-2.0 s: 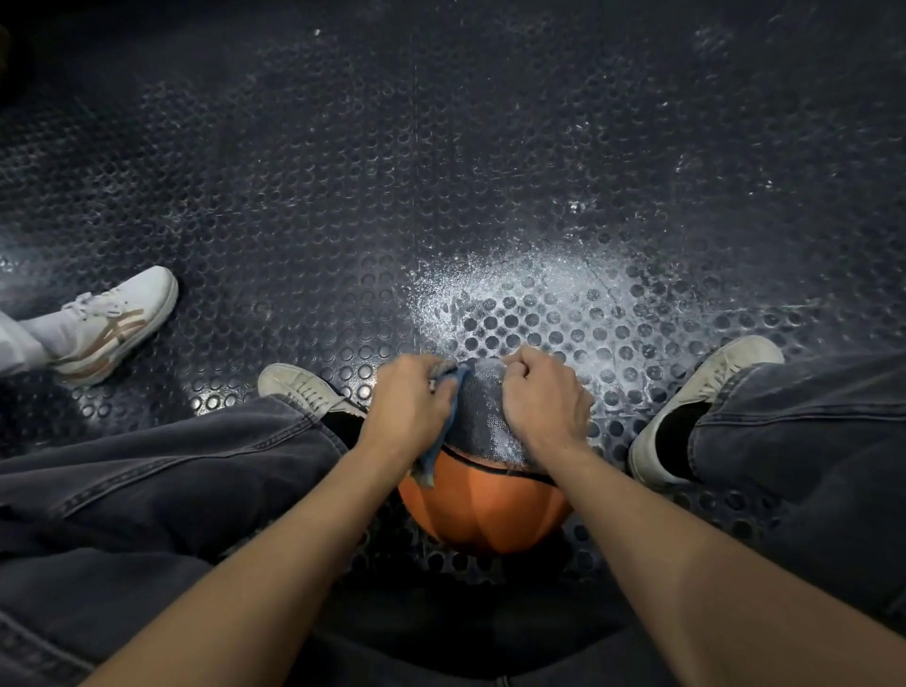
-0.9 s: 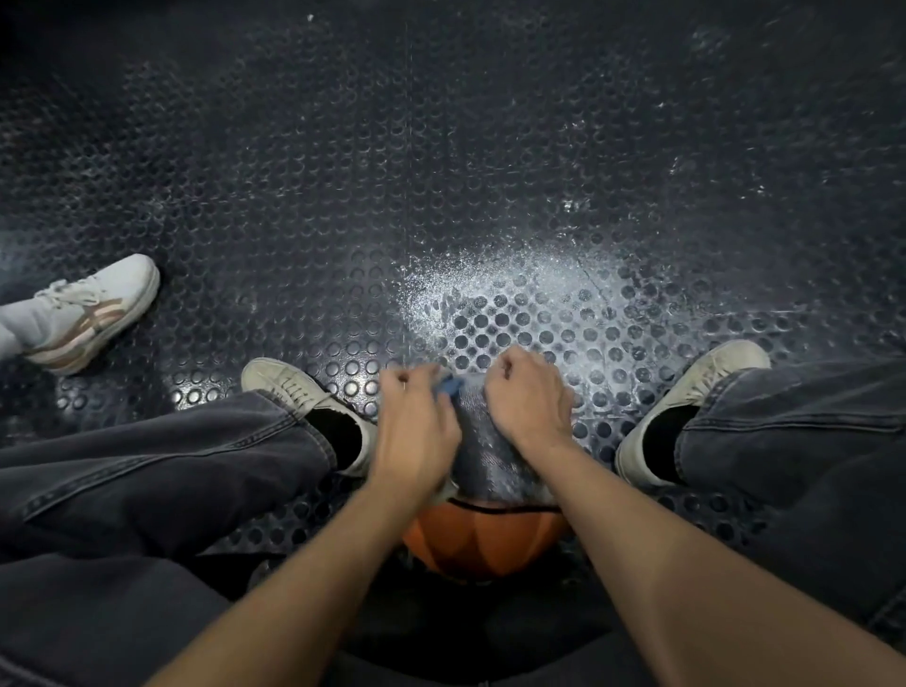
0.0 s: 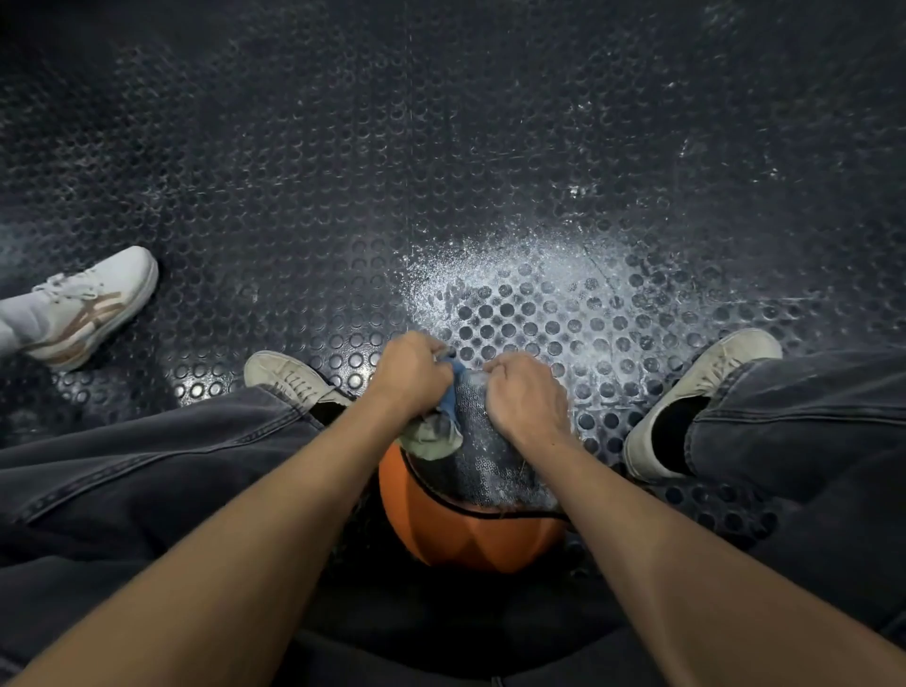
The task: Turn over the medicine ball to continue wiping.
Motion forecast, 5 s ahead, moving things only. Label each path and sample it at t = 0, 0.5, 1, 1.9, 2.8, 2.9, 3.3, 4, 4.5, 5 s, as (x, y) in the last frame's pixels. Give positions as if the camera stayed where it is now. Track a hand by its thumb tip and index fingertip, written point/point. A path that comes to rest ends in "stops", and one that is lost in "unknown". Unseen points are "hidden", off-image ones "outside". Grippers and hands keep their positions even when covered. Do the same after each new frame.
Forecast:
orange and black medicine ball: (476, 473) (480, 474) (479, 475) (487, 473) (508, 410) (506, 409) stops
blue cleaning cloth: (437, 421) (435, 414) (419, 437) (410, 416) (462, 424) (469, 401) (466, 398) (448, 426) (457, 406) (462, 397)
left hand: (453, 357)/(452, 373) (469, 361)/(464, 371) (466, 385)/(466, 393) (420, 376)/(431, 370) (480, 353)/(494, 341) (496, 320)/(502, 319) (503, 318)/(503, 323) (480, 361)/(489, 355) (496, 323)/(495, 327) (500, 317)/(491, 337)
right hand: (499, 360)/(487, 378) (503, 359)/(490, 379) (501, 355)/(491, 380) (542, 376)/(543, 399) (529, 322)/(531, 307) (530, 319)/(531, 307) (525, 316)/(525, 312) (527, 318)/(516, 314) (521, 317)/(512, 327) (531, 314)/(517, 343)

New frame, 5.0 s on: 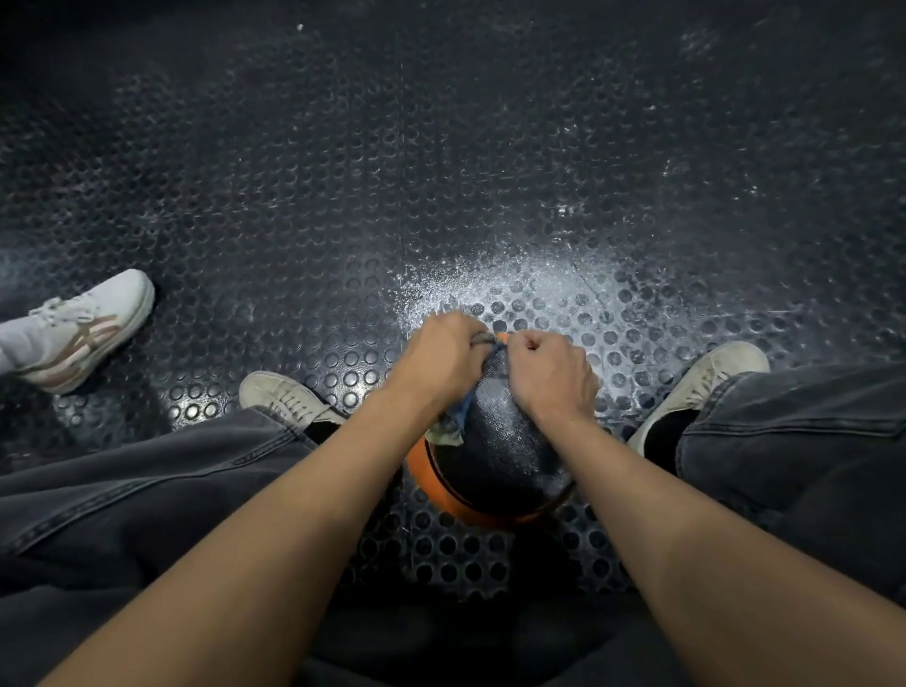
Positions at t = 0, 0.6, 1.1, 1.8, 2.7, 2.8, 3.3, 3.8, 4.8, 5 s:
orange and black medicine ball: (495, 432) (499, 430) (490, 429) (482, 419) (479, 409) (486, 407) (484, 409) (474, 406) (484, 398) (485, 395)
blue cleaning cloth: (456, 415) (472, 438) (462, 410) (452, 412) (452, 400) (458, 437) (470, 402) (429, 417) (473, 380) (482, 358)
left hand: (491, 336)/(483, 355) (489, 366)/(488, 369) (486, 329)/(480, 323) (467, 345)/(465, 356) (460, 320)/(460, 326) (467, 363)/(478, 357) (464, 406)/(480, 395) (451, 333)/(462, 328) (468, 378)/(482, 378) (469, 358)/(485, 355)
right hand: (521, 332)/(509, 360) (530, 331)/(517, 361) (523, 336)/(518, 331) (494, 338)/(486, 320) (503, 327)/(498, 310) (509, 323)/(503, 308) (503, 324)/(494, 309) (503, 322)/(498, 307) (510, 309)/(504, 300) (518, 310)/(509, 302)

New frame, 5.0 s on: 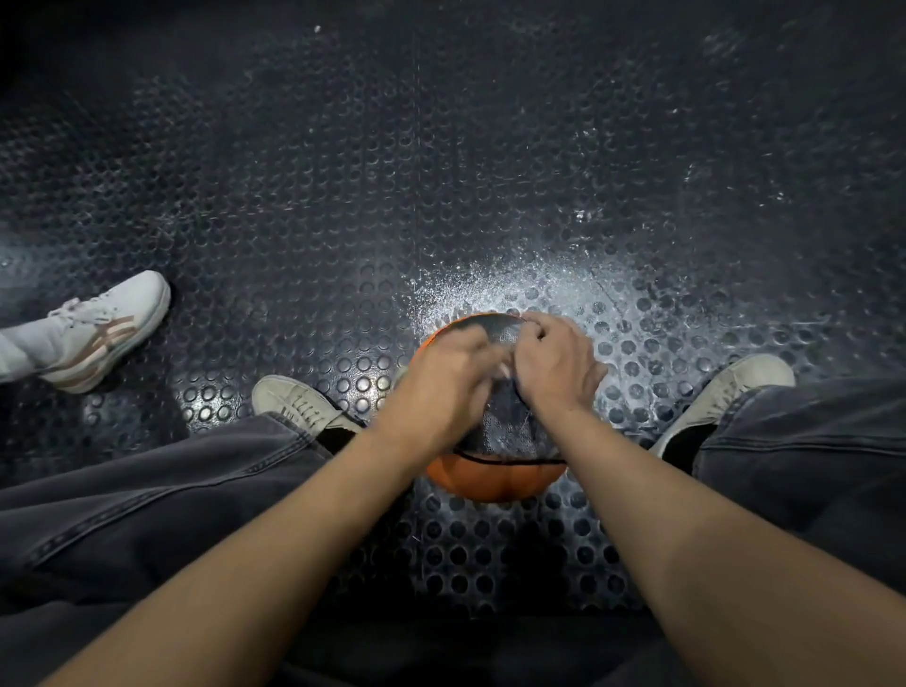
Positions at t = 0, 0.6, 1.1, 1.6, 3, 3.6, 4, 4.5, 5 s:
orange and black medicine ball: (500, 407) (489, 401) (491, 395) (491, 389) (490, 389) (487, 410) stops
blue cleaning cloth: (500, 371) (461, 402) (471, 412) (462, 439) (488, 406) (393, 345) (414, 353) (458, 356) (456, 370)
left hand: (487, 371)/(502, 367) (467, 342)/(469, 325) (491, 358)/(492, 353) (488, 368)/(488, 366) (483, 407)/(494, 390) (415, 330)/(379, 261) (420, 371)/(409, 338) (463, 377)/(473, 353) (464, 397)/(485, 387)
right hand: (536, 320)/(526, 311) (534, 311)/(515, 332) (519, 304)/(508, 294) (519, 296)/(508, 290) (526, 296)/(513, 291) (510, 328)/(497, 312) (509, 330)/(499, 317) (513, 329)/(501, 321) (509, 329)/(494, 323)

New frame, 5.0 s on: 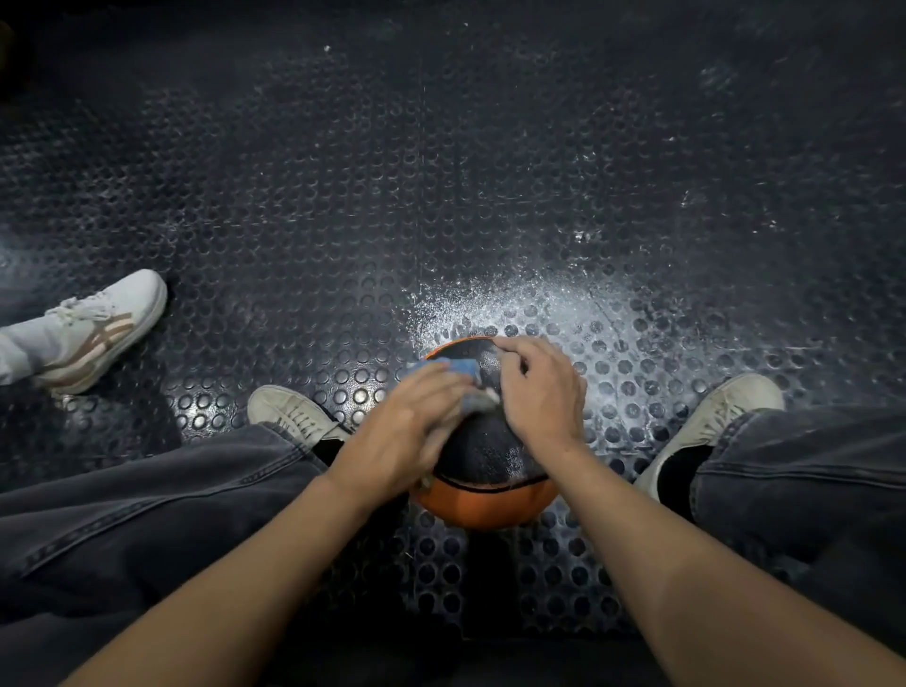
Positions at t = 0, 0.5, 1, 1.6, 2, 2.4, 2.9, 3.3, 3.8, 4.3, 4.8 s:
orange and black medicine ball: (484, 432) (489, 420) (491, 419) (489, 439) (488, 439) (488, 449) (485, 446) (482, 444) (484, 458) stops
blue cleaning cloth: (456, 385) (438, 379) (455, 410) (459, 407) (448, 417) (444, 436) (435, 447) (446, 383) (444, 398) (459, 407) (436, 418)
left hand: (464, 412)/(484, 403) (465, 410)/(489, 378) (451, 452)/(483, 425) (482, 379)/(494, 354) (481, 417)/(505, 393) (475, 425)/(497, 396) (452, 394)/(468, 374) (436, 408)/(473, 382) (416, 410)/(451, 382) (432, 441)/(479, 411) (410, 405)/(452, 374)
right hand: (509, 346)/(494, 339) (526, 329)/(505, 328) (523, 326)/(510, 342) (507, 347)/(491, 345) (519, 348)/(502, 343) (507, 355)/(493, 348) (515, 346)/(504, 351) (530, 361)/(518, 368) (529, 365)/(527, 386) (527, 361)/(519, 376) (521, 362)/(518, 382)

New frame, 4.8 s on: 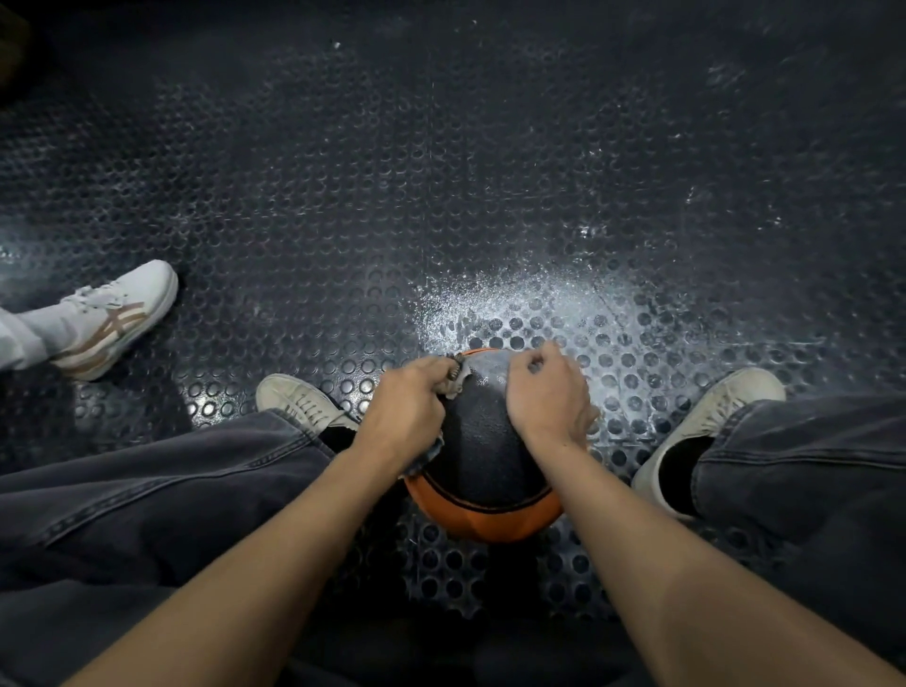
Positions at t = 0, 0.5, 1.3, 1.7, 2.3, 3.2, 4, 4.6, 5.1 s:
orange and black medicine ball: (486, 445) (498, 446) (492, 447) (475, 441) (464, 441) (464, 445) (460, 446) (466, 446) (461, 440)
blue cleaning cloth: (442, 404) (473, 398) (459, 401) (442, 376) (417, 379) (448, 387) (395, 375) (448, 400) (440, 392)
left hand: (416, 390)/(458, 361) (435, 426)/(488, 398) (493, 439)/(488, 391) (460, 396)/(461, 380) (448, 366)/(460, 362) (444, 390)/(459, 382) (399, 349)/(407, 334) (465, 427)/(477, 385) (452, 402)/(465, 387)
right hand: (526, 350)/(523, 370) (532, 351)/(532, 372) (528, 352)/(524, 368) (501, 359)/(496, 360) (515, 356)/(494, 353) (508, 355)/(489, 355) (507, 358)/(491, 361) (516, 359)/(497, 358) (507, 357)/(490, 347)

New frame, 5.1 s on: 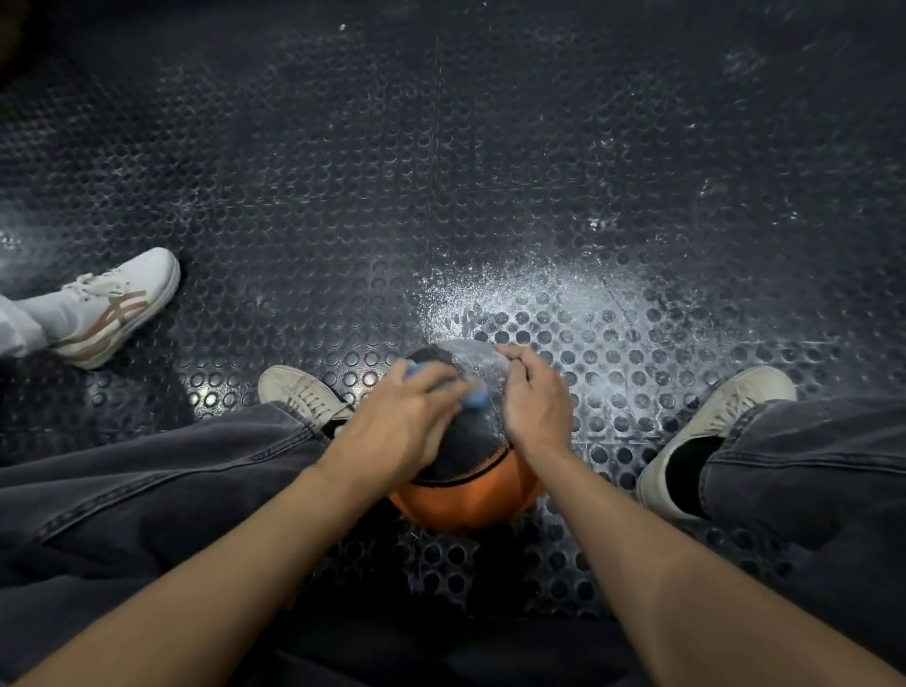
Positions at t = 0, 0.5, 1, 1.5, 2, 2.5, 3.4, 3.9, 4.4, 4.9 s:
orange and black medicine ball: (466, 436) (457, 435) (461, 440) (456, 437) (459, 434) (468, 449) (470, 465) (461, 472) (470, 473) (477, 471)
blue cleaning cloth: (446, 388) (433, 380) (452, 392) (436, 443) (424, 375) (454, 392) (430, 404) (410, 398) (448, 422) (389, 433)
left hand: (459, 399)/(471, 384) (449, 398)/(472, 368) (465, 424)/(488, 415) (481, 474)/(493, 465) (461, 399)/(481, 384) (474, 426)/(501, 425) (455, 430)/(487, 423) (403, 394)/(414, 396) (443, 419)/(462, 409) (435, 398)/(426, 381)
right hand: (514, 353)/(496, 343) (508, 348)/(486, 338) (511, 356)/(483, 342) (518, 357)/(489, 341) (514, 355)/(487, 343) (521, 357)/(501, 360) (515, 370)/(489, 371) (508, 377)/(480, 375) (509, 372)/(484, 372) (528, 378)/(511, 371)

